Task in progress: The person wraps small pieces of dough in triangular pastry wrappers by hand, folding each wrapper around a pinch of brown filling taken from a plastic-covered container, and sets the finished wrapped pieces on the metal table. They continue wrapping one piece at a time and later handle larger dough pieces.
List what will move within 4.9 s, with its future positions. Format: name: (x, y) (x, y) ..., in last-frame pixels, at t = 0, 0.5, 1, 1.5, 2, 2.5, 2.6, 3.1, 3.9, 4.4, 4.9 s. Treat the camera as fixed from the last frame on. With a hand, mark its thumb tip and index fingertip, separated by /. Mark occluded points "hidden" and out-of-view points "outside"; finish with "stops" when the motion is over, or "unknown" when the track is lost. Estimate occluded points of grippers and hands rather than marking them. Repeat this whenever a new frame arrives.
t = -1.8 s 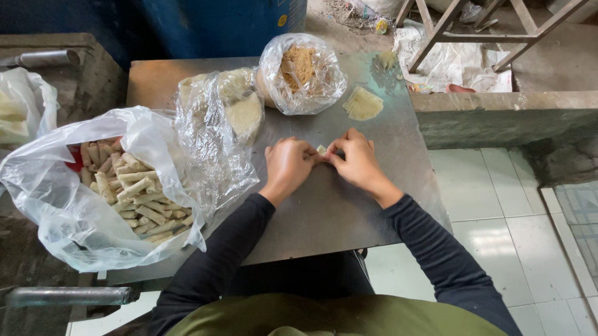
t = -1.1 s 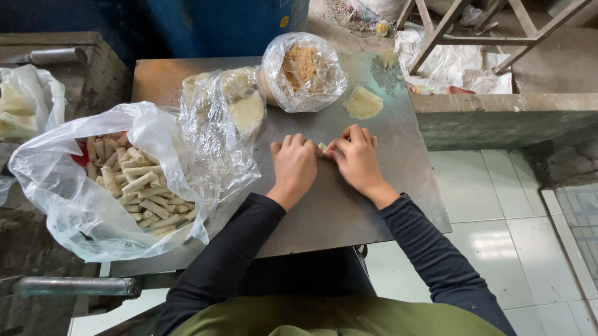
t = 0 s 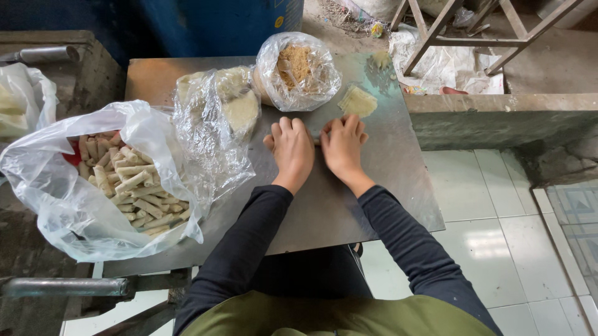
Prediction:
small rolled pastry: (317, 141) (313, 139) (298, 162) hidden hidden hidden hidden hidden hidden hidden hidden
triangular pastry wrapper: (357, 102) (357, 102) (353, 101) (356, 102) (357, 101) (338, 112) (317, 126) (299, 141) (288, 148) (293, 147) (295, 147)
left hand: (304, 131)/(300, 131) (314, 143)/(308, 136) (294, 174)/(283, 167) (115, 158)/(96, 146) (321, 121)/(323, 110) (306, 134)/(311, 138) (294, 134)/(308, 146) (269, 128)/(295, 142) (281, 147)/(285, 137) (283, 149)/(286, 137) (290, 149)/(294, 140)
right hand: (322, 134)/(327, 130) (360, 101)/(364, 97) (360, 106)/(360, 101) (372, 99)/(375, 94) (366, 93)/(372, 90) (343, 98)/(344, 98) (330, 112)/(327, 111) (319, 128)/(310, 129) (291, 173)/(296, 151) (341, 118)/(339, 115) (307, 163)/(309, 148)

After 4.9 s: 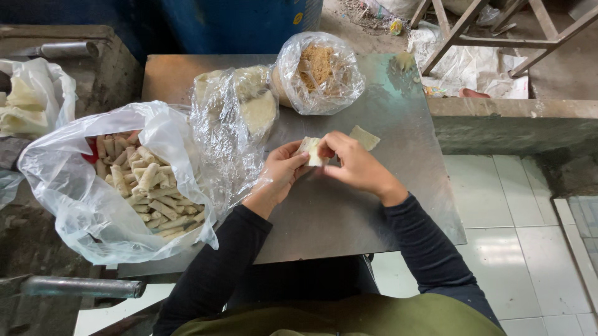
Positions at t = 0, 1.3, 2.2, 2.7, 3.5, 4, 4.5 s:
triangular pastry wrapper: (311, 151) (318, 149) (333, 147) (312, 164) (308, 145) (309, 150) (302, 149)
triangular pastry wrapper: hidden hidden (420, 149) (379, 175) hidden hidden (381, 175)
small clear plastic spoon: hidden hidden hidden (320, 90) (319, 82) (318, 66) (338, 73)
left hand: (306, 152)/(310, 142) (317, 160)/(322, 145) (329, 145)/(330, 143) (294, 158)/(292, 157) (296, 150)/(292, 144) (294, 155)/(294, 147) (285, 146)/(283, 144)
right hand: (324, 168)/(326, 153) (330, 180)/(338, 161) (427, 141)/(425, 140) (369, 182)/(374, 170) (316, 87)/(321, 78) (321, 56)/(320, 56) (356, 76)/(350, 73)

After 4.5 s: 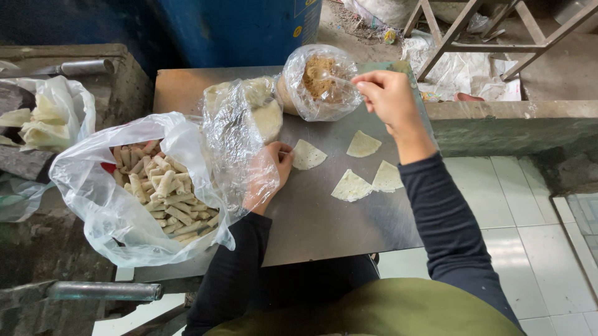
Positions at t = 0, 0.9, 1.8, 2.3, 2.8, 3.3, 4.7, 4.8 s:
small clear plastic spoon: (340, 81) (322, 160) (354, 101) (326, 83) stops
left hand: (291, 152)/(289, 150) (292, 162)/(289, 154) (296, 164)/(294, 157) (302, 167)/(299, 161) (305, 175)/(301, 166) (302, 161)/(300, 163) (299, 153)/(294, 153) (297, 153)/(294, 154)
right hand: (357, 84)/(351, 81) (351, 162)/(342, 156) (382, 117)/(380, 113) (324, 157)/(329, 148) (316, 166)/(315, 157) (316, 170)/(311, 162) (308, 152)/(313, 149) (307, 152)/(312, 148)

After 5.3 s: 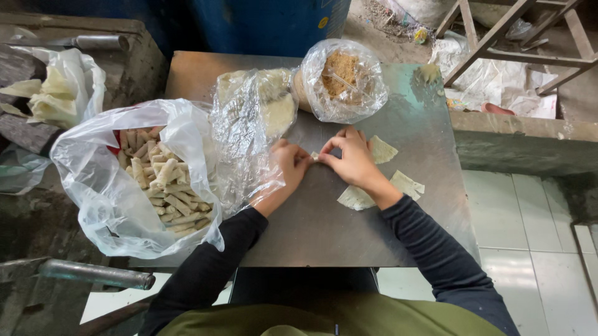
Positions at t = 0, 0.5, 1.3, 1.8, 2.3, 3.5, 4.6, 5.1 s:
triangular pastry wrapper: (315, 157) (314, 157) (320, 144) (143, 177) hidden hidden hidden hidden
triangular pastry wrapper: (381, 150) (381, 150) (364, 155) (354, 147) (339, 158) (330, 156) (323, 169) (323, 168)
small clear plastic spoon: (344, 82) (344, 82) (344, 82) (344, 82) (344, 82) (345, 74) (342, 166) (338, 180)
left hand: (307, 159)/(305, 156) (307, 157)/(305, 157) (318, 147)/(316, 146) (148, 157)/(141, 168) (168, 159)/(151, 155) (318, 158)/(315, 156) (310, 172)/(304, 161) (311, 173)/(305, 161)
right hand: (321, 158)/(325, 155) (320, 156)/(323, 154) (365, 161)/(369, 152) (354, 145)/(359, 144) (358, 106)/(369, 98) (350, 65)/(349, 63) (365, 166)/(359, 162) (366, 194)/(351, 188)

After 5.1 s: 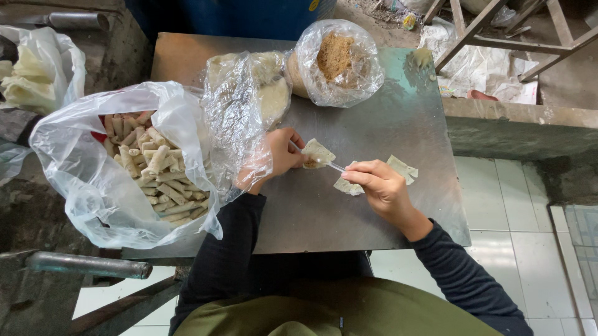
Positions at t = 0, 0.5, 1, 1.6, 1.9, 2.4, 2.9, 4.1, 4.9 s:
small clear plastic spoon: (333, 165) (363, 124) (334, 73) stops
left hand: (305, 159)/(298, 148) (310, 160)/(300, 142) (304, 150)/(307, 144) (318, 162)/(303, 152) (307, 168)/(304, 158) (310, 165)/(303, 157) (301, 150)/(302, 153) stops
right hand: (360, 179)/(346, 173) (392, 138)/(388, 133) (340, 134)/(343, 127) (325, 162)/(323, 154) (323, 167)/(316, 158) (320, 157)/(315, 155) (318, 155)/(319, 150) stops

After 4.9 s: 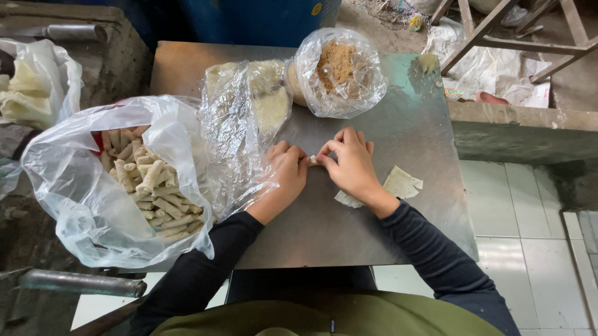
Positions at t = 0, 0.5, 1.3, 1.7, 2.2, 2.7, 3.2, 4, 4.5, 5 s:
triangular pastry wrapper: (313, 161) (312, 151) (306, 208) hidden hidden hidden hidden hidden hidden hidden
triangular pastry wrapper: (348, 198) (348, 198) (360, 170) (317, 166) (328, 159) (332, 159) (326, 163) stops
small clear plastic spoon: (335, 83) (335, 83) (335, 83) (335, 83) (330, 76) (339, 64) (363, 63) (338, 158) (342, 166) (372, 104)
left hand: (306, 159)/(302, 161) (300, 133)/(299, 132) (298, 221)/(290, 213) (144, 148)/(128, 147) (320, 173)/(313, 168) (320, 161)/(313, 155) (314, 158)/(302, 148) (306, 165)/(302, 150) (312, 164)/(311, 148) (308, 165)/(317, 150)
right hand: (318, 159)/(323, 157) (317, 132)/(322, 130) (368, 152)/(367, 151) (323, 144)/(325, 140) (338, 92)/(329, 79) (347, 49)/(344, 53) (402, 45)/(384, 55) (369, 148)/(357, 151) (371, 166)/(362, 165) (421, 112)/(406, 110)

